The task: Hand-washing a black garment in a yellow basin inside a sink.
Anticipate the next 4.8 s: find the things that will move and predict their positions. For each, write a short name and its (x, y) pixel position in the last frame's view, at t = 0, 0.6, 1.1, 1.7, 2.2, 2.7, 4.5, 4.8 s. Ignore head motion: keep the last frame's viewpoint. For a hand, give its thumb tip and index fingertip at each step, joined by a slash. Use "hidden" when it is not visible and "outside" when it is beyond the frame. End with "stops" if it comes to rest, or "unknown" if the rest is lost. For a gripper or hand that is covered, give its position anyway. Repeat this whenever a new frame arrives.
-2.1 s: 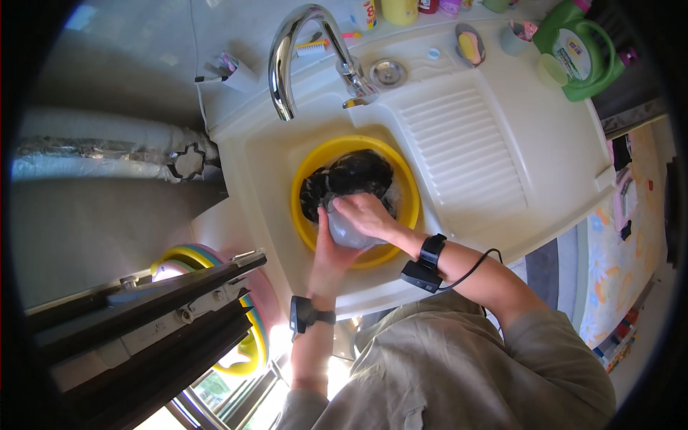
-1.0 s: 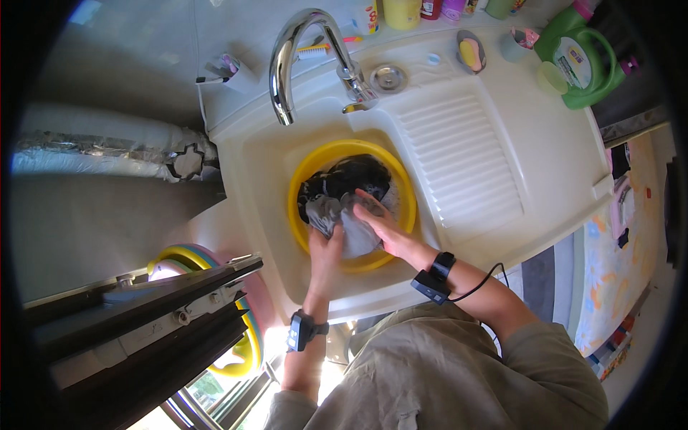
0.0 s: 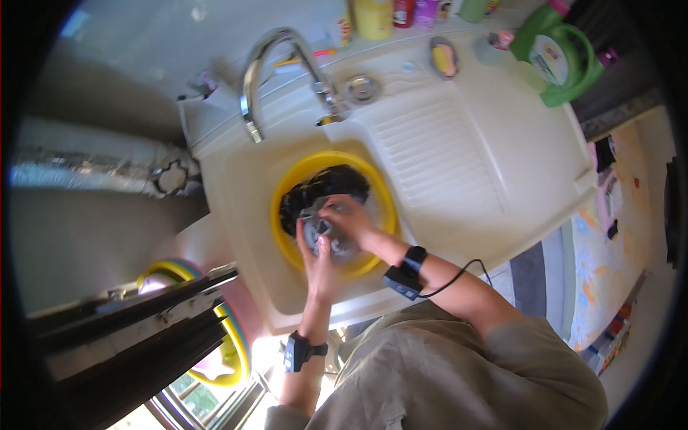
gray garment: (323, 229) (330, 247) (329, 252) (424, 132) (421, 128) (436, 142) (447, 142) (447, 142)
black garment: (324, 186) (324, 186) (324, 186) (316, 201) (322, 198) (322, 201) (312, 228) (309, 248)
left hand: (322, 233)/(303, 219) (301, 229)/(312, 226) (304, 231)/(324, 230) (315, 240)/(303, 234) (325, 231)/(299, 222) (321, 240)/(304, 227) (302, 246)/(289, 241) (282, 278)/(272, 264)
right hand: (323, 209)/(327, 203) (316, 224)/(322, 223) (320, 227)/(324, 230) (435, 115)/(438, 106) (396, 182)/(395, 163) (403, 140)/(395, 140) (336, 230)/(320, 200) (342, 210)/(333, 190)

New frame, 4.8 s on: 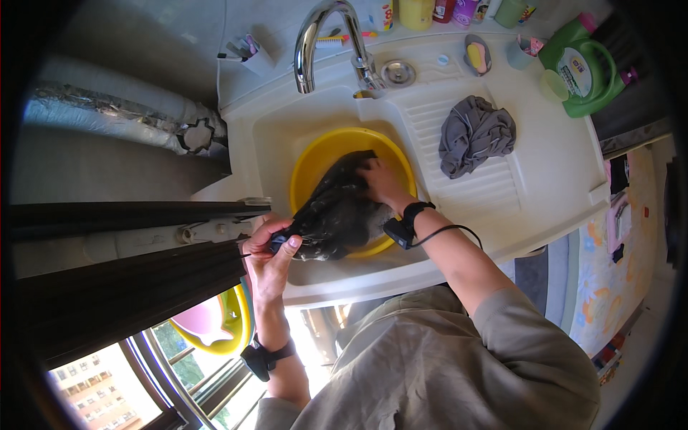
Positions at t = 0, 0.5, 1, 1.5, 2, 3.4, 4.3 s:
black garment: (335, 210) (320, 192) (318, 208) (322, 186) (311, 211) (341, 187) (320, 196)
left hand: (303, 238)/(294, 224) (266, 209)/(267, 201) (253, 209)/(250, 195) (263, 205)/(260, 194) (245, 217)/(237, 205) (337, 195)/(344, 189) (256, 217)/(281, 191)
right hand: (363, 189)/(356, 169) (337, 182)/(332, 161) (364, 211)/(358, 174) (359, 200)/(352, 176) (365, 212)/(361, 191) (326, 180)/(345, 184) (365, 180)/(352, 182)

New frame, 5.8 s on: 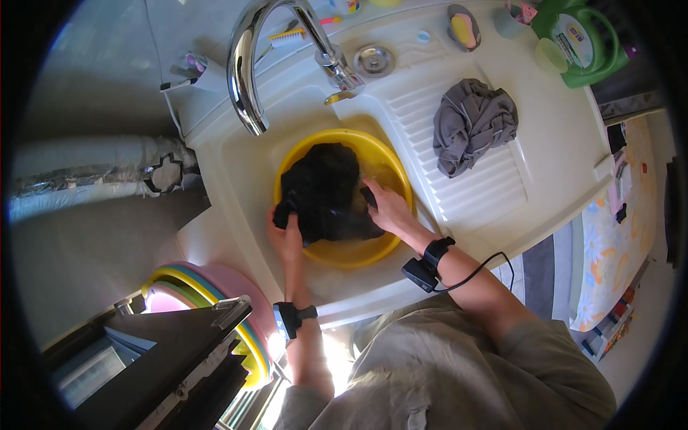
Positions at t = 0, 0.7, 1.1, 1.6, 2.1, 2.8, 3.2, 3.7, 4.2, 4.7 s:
black garment: (323, 191) (320, 201) (317, 200) (324, 195) (307, 202) (313, 195) (325, 190) (329, 188) (324, 189) (329, 198)
left hand: (294, 209)/(281, 201) (279, 217)/(265, 212) (355, 223)/(360, 230) (349, 215)/(342, 217) (358, 232)/(354, 224) (339, 216)/(350, 213) (344, 214)/(356, 211) (350, 223)/(354, 217) (324, 206)/(348, 201) (326, 221)/(321, 205)
right hand: (371, 208)/(367, 183) (367, 193)/(363, 186) (360, 195)/(359, 187) (369, 200)/(366, 190) (330, 224)/(343, 217) (336, 213)/(342, 208) (362, 207)/(362, 198) (347, 209)/(354, 216) (338, 221)/(343, 209) (351, 193)/(345, 184)

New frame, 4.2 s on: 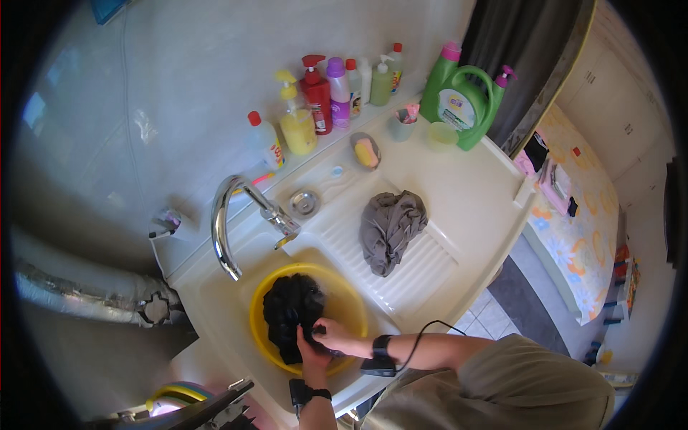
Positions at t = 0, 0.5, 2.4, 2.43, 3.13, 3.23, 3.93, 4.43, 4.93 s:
left hand: (297, 325)/(317, 317) (302, 337)/(294, 325) (325, 333)/(321, 323) (317, 333)/(316, 323) (300, 331)/(295, 343) (300, 331)/(296, 346) (310, 324)/(331, 318) (308, 329)/(327, 317) (311, 336)/(323, 331)
right hand: (312, 335)/(313, 324) (312, 307)/(306, 302) (313, 305)/(319, 300) (312, 304)/(318, 298) (322, 303)/(327, 296) (328, 309)/(329, 302) (321, 334)/(323, 324) (337, 320)/(333, 306) (311, 337)/(318, 336)

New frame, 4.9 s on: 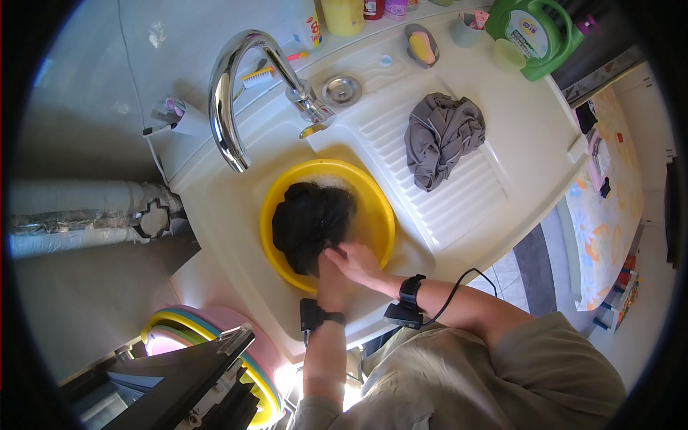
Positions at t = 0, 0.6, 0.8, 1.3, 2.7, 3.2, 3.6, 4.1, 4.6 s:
black garment: (312, 224) (318, 219) (319, 219) (326, 216) (318, 217) (330, 212) (322, 213) (328, 218) (333, 260)
left hand: (332, 247)/(346, 243) (347, 241)/(358, 235) (349, 250)/(353, 242) (355, 248)/(366, 242) (319, 241)/(341, 232) (328, 235)/(349, 226) (323, 242)/(334, 233) (315, 234)/(333, 229) (317, 250)/(317, 238)
right hand: (332, 248)/(340, 248) (340, 238)/(344, 246) (347, 216)/(353, 221) (355, 216)/(359, 219) (333, 254)/(340, 233) (339, 244)/(349, 225) (326, 237)/(341, 219) (325, 264)/(326, 230) (354, 304)/(310, 279)

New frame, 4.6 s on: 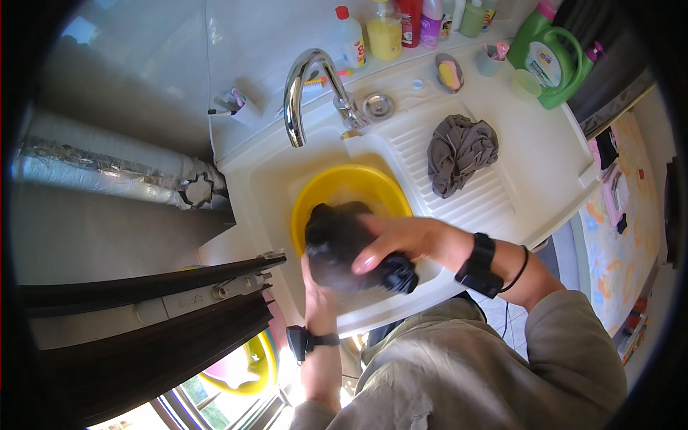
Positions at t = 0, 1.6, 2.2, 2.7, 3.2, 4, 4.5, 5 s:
black garment: (346, 247) (338, 230) (335, 228) (338, 228) (337, 222) (335, 224) (344, 233) (345, 230)
left hand: (333, 244)/(334, 235) (345, 244)/(360, 240) (344, 244)/(358, 237) (340, 243)/(353, 240) (349, 245)/(358, 237) (339, 238)/(358, 234) (326, 231)/(340, 229) (308, 253)/(314, 253)
right hand: (359, 267)/(325, 249) (358, 226)/(366, 202) (363, 224)/(369, 201) (363, 224)/(370, 209) (347, 227)/(359, 210) (351, 242)/(359, 229) (372, 242)/(366, 222) (342, 238)/(327, 253)

